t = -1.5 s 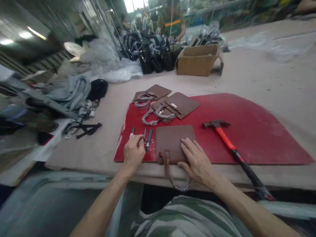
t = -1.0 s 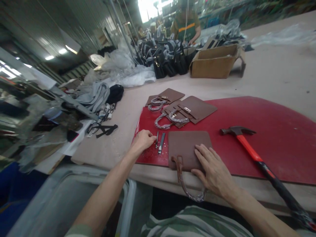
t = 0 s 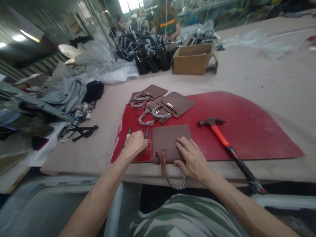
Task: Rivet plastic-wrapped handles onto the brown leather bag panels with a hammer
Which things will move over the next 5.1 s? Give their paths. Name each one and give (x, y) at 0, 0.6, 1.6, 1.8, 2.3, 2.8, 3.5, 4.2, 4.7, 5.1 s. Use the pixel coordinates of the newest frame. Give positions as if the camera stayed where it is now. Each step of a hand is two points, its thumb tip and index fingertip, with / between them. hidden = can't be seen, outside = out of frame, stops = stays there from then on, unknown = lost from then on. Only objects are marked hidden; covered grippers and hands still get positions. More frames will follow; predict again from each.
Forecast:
flat dark metal chisel punch: (147, 136) (140, 136) (163, 149) (163, 151) (165, 152) (164, 153) (168, 148) stops
left hand: (148, 140)/(144, 142) (145, 138)/(142, 138) (168, 152)/(169, 148) (167, 154)/(168, 149) (169, 154)/(170, 150) (169, 155)/(170, 150) (171, 152)/(174, 150) stops
right hand: (177, 159)/(176, 144) (177, 160)/(177, 144) (176, 160)/(175, 144) (176, 160)/(176, 144) (176, 160)/(176, 144) (176, 160)/(176, 145) (176, 161)/(176, 145) (198, 148)/(200, 139) (223, 153)/(225, 154) (219, 150)/(230, 161)

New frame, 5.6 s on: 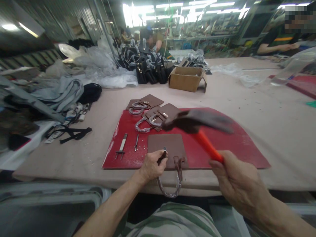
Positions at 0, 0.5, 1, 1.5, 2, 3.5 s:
claw hammer with orange and black handle: (212, 151) (207, 162) (206, 152) (209, 156) stops
right hand: (213, 160)/(216, 168) (209, 168)/(219, 179) (197, 155)/(199, 148) (170, 166)/(172, 151) (171, 166)/(173, 151) (210, 159)/(210, 159)

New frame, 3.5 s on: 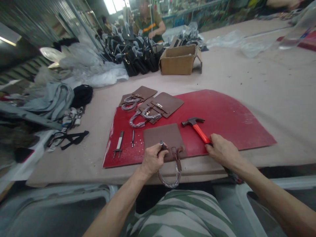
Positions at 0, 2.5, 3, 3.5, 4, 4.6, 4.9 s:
claw hammer with orange and black handle: (208, 143) (209, 134) stops
flat dark metal chisel punch: (162, 145) (157, 139) (109, 138) (101, 142) (99, 149) stops
thin round metal punch: (133, 137) (133, 137) (133, 137) (133, 137) (133, 133) (152, 139) (158, 143)
left hand: (166, 150)/(169, 149) (159, 140)/(160, 140) (116, 141)/(117, 144) (102, 144)/(102, 145) (136, 134)/(132, 138) (153, 137)/(151, 136) (158, 142)/(159, 142)
right hand: (210, 144)/(211, 144) (171, 154)/(168, 141) (170, 155)/(167, 141) (170, 153)/(167, 140) (169, 155)/(167, 140) stops

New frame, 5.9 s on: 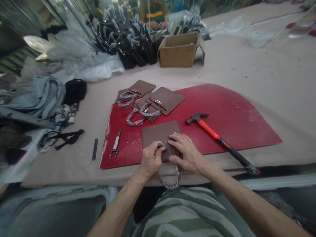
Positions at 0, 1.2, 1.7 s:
claw hammer with orange and black handle: (219, 138) (207, 155) (221, 142)
right hand: (171, 155)/(169, 140) (207, 156)/(215, 167) (210, 156)/(217, 166)

